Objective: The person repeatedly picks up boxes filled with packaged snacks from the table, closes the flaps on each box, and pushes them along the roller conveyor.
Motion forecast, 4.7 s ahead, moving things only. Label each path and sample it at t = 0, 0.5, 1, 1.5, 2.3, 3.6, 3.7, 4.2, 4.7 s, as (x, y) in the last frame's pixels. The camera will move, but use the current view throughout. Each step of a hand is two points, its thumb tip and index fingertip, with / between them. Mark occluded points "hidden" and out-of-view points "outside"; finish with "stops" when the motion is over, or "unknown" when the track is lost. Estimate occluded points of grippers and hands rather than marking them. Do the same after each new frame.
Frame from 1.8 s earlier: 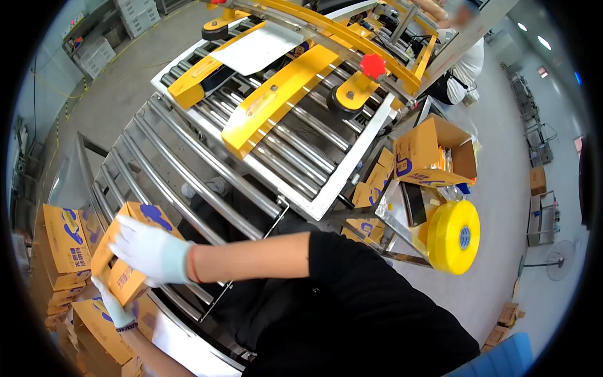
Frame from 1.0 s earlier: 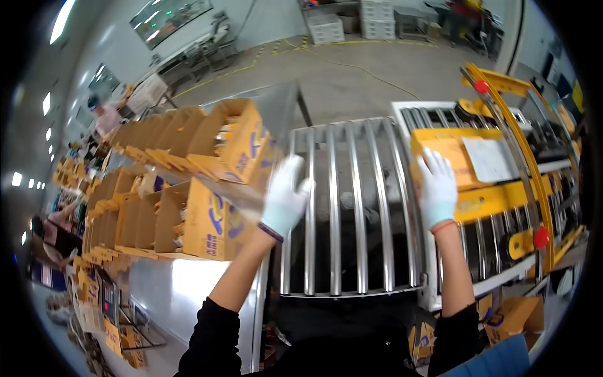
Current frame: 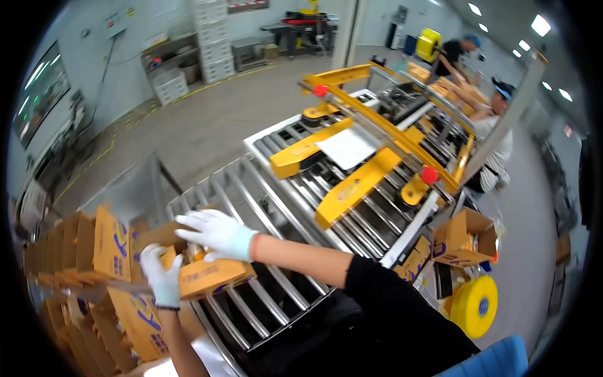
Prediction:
orange cardboard snack box: (196, 259) (259, 213) (313, 172) (357, 158) hidden hidden hidden hidden hidden
orange cardboard snack box: (132, 325) (132, 325) (132, 325) (181, 279) (200, 257) hidden hidden hidden hidden
orange cardboard snack box: (96, 339) (96, 339) (96, 339) (96, 339) (96, 339) (203, 294) (205, 294) (202, 283) (245, 221)
left hand: (174, 258)/(163, 250) (214, 219)/(206, 213) (143, 314)/(123, 310) (121, 295)/(116, 285) (178, 252)/(181, 246) (193, 340)/(189, 332) (184, 332)/(179, 323) (166, 285)/(157, 276) (214, 228)/(204, 224)
right hand: (208, 257)/(183, 228) (271, 234)/(261, 193) (299, 193)/(290, 188) (231, 311)/(200, 280) (255, 267)/(232, 238) (252, 313)/(221, 293) (245, 327)/(236, 322) (233, 314)/(213, 277) (265, 251)/(254, 198)

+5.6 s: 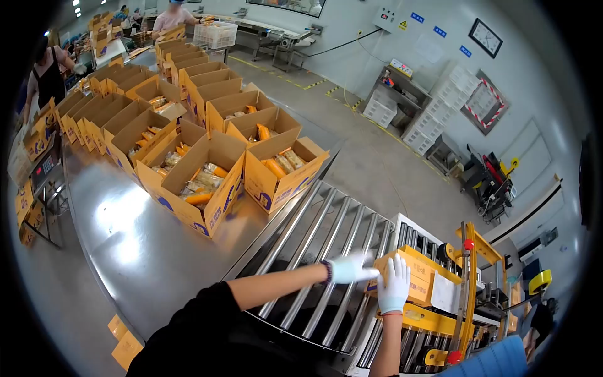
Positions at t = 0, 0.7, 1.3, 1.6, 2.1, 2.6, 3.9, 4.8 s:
orange cardboard snack box: (410, 278) (429, 288) hidden hidden hidden hidden hidden hidden
orange cardboard snack box: (285, 171) (304, 240) (360, 257) (403, 275) (425, 292) hidden hidden hidden
orange cardboard snack box: (204, 184) (204, 184) (204, 184) (204, 184) (251, 219) (276, 254) (415, 291) hidden
orange cardboard snack box: (170, 162) (170, 162) (170, 162) (170, 162) (170, 162) (170, 162) (219, 205) (329, 240)
left hand: (379, 275)/(368, 259) (290, 246)/(287, 238) (342, 233)/(337, 224) (351, 274)/(347, 263) (240, 264)/(235, 259) (270, 246)/(264, 238) (245, 218)/(239, 207) (318, 219)/(309, 208)
right hand: (378, 279)/(390, 259) (311, 286)/(317, 267) (352, 284)/(380, 255) (382, 272)/(403, 252) (313, 289)/(340, 261) (295, 281)/(302, 256) (313, 289)/(326, 263) (334, 272)/(369, 243)

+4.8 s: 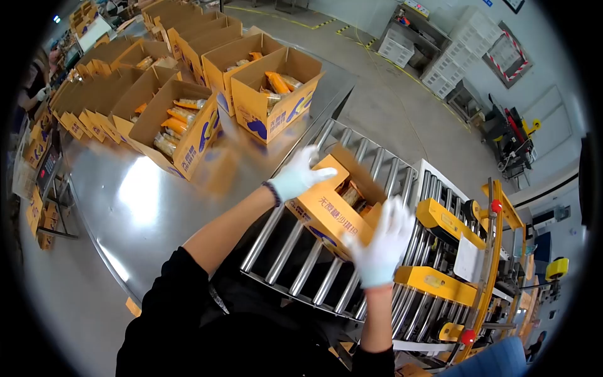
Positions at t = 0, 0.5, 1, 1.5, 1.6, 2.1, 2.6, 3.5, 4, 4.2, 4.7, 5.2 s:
orange cardboard snack box: (339, 203) (432, 236) (455, 261) hidden hidden hidden hidden hidden hidden hidden hidden hidden
orange cardboard snack box: (275, 94) (275, 94) (322, 190) (332, 194) (326, 201) (427, 242) (446, 269) hidden hidden hidden hidden hidden
orange cardboard snack box: (240, 68) (240, 68) (240, 68) (240, 68) (240, 68) (240, 68) (307, 171) (365, 220) (435, 249) (441, 274) (441, 274) hidden
orange cardboard snack box: (176, 127) (176, 127) (176, 127) (176, 127) (176, 127) (176, 127) (176, 127) (176, 127) (176, 127) (189, 143) (237, 195) (285, 211)
left hand: (330, 168)/(319, 154) (358, 181)/(354, 163) (336, 125)/(325, 108) (328, 186)/(332, 168) (318, 185)/(314, 149) (389, 253)/(386, 239) (347, 166)/(342, 160) (345, 178)/(341, 172) (199, 149)/(198, 143) (196, 177)/(194, 173) (237, 187)/(230, 185) (263, 173)/(262, 160)
right hand: (349, 234)/(391, 200) (402, 232)/(429, 210) (329, 245)/(350, 210) (355, 213)/(386, 167) (348, 216)/(376, 177) (389, 234)/(401, 209) (317, 257)/(351, 215) (360, 259)/(392, 222) (413, 246)/(440, 229) (320, 242)/(358, 203) (278, 218)/(285, 184) (305, 260)/(328, 216)

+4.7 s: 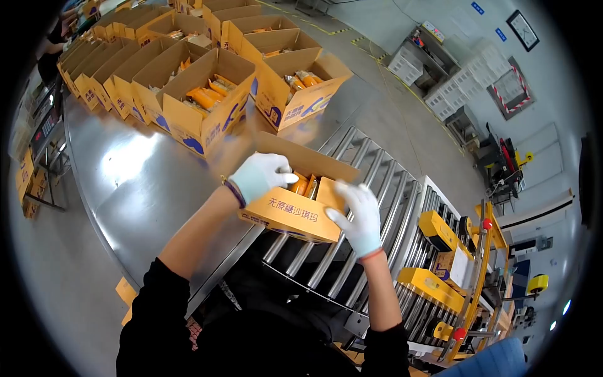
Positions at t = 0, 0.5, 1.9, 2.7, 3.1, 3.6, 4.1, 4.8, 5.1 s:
orange cardboard snack box: (298, 190) (343, 209) (437, 233) (479, 254) (479, 254) hidden hidden hidden hidden
orange cardboard snack box: (207, 100) (207, 100) (351, 195) (373, 201) (357, 204) (448, 241) (477, 259) hidden hidden
orange cardboard snack box: (301, 87) (301, 87) (301, 87) (301, 87) (301, 87) (301, 87) (336, 122) (384, 205) (388, 215)
left hand: (291, 183)/(282, 180) (315, 174)/(311, 161) (305, 176)/(303, 152) (358, 184)/(349, 169) (337, 166)/(324, 151) (404, 225)/(397, 210) (331, 129)/(316, 127) (346, 237)/(342, 230) (333, 242)/(336, 234)
right hand: (327, 215)/(338, 186) (341, 253)/(368, 216) (380, 218)/(406, 200) (370, 237)/(380, 210) (355, 243)/(383, 206) (405, 257)/(426, 231) (462, 366)/(505, 332) (447, 359)/(482, 336) (446, 354)/(478, 334)

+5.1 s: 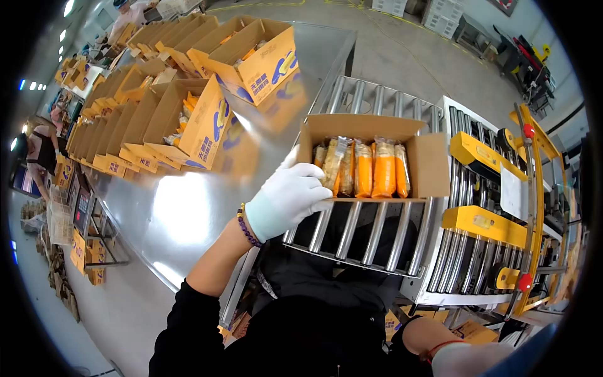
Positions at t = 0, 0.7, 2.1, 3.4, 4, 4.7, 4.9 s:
orange cardboard snack box: (366, 158) (370, 150) (500, 191) hidden hidden hidden hidden
orange cardboard snack box: (188, 123) (188, 123) (321, 149) (490, 184) (490, 184) hidden hidden
orange cardboard snack box: (256, 61) (256, 61) (256, 61) (297, 64) (420, 125) (468, 171) (475, 175)
left hand: (325, 207)/(327, 197) (350, 163)/(342, 149) (270, 161)/(273, 151) (316, 86)/(297, 92) (397, 105)/(386, 99) (417, 229)/(411, 225) (271, 149)/(254, 128)
right hand: (487, 333)/(529, 301) (397, 191)/(407, 153) (338, 206)/(332, 170) (417, 186)/(414, 164) (411, 152)/(418, 133) (436, 183)/(466, 148) (456, 192)/(481, 162)

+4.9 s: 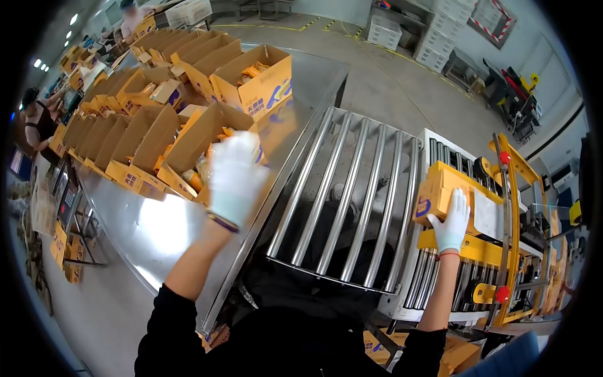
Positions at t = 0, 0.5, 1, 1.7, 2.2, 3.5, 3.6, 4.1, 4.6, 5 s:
orange cardboard snack box: (448, 198) (470, 212) hidden hidden hidden hidden hidden hidden hidden hidden
orange cardboard snack box: (207, 153) (317, 170) (324, 180) (455, 195) (478, 210) hidden hidden hidden hidden hidden
orange cardboard snack box: (253, 81) (253, 81) (253, 81) (292, 94) (362, 161) (465, 202) (465, 202) (465, 202) hidden hidden
orange cardboard snack box: (165, 146) (165, 146) (165, 146) (165, 146) (165, 146) (209, 158) (247, 164) (316, 191) (379, 186) (433, 197)
left hand: (267, 166)/(255, 146) (279, 164)/(278, 155) (312, 153)/(308, 146) (293, 99)/(285, 85) (319, 149)/(325, 149) (230, 185)/(223, 184) (257, 213)/(253, 205) (289, 182)/(280, 157) (355, 173)/(342, 155) (255, 178)/(247, 155)
right hand: (431, 215)/(455, 187) (329, 222)/(326, 198) (340, 215)/(362, 165) (427, 201)/(432, 180) (358, 207)/(363, 189) (389, 206)/(385, 189) (332, 221)/(353, 187) (335, 208)/(338, 173) (381, 221)/(399, 179) (408, 208)/(429, 177)

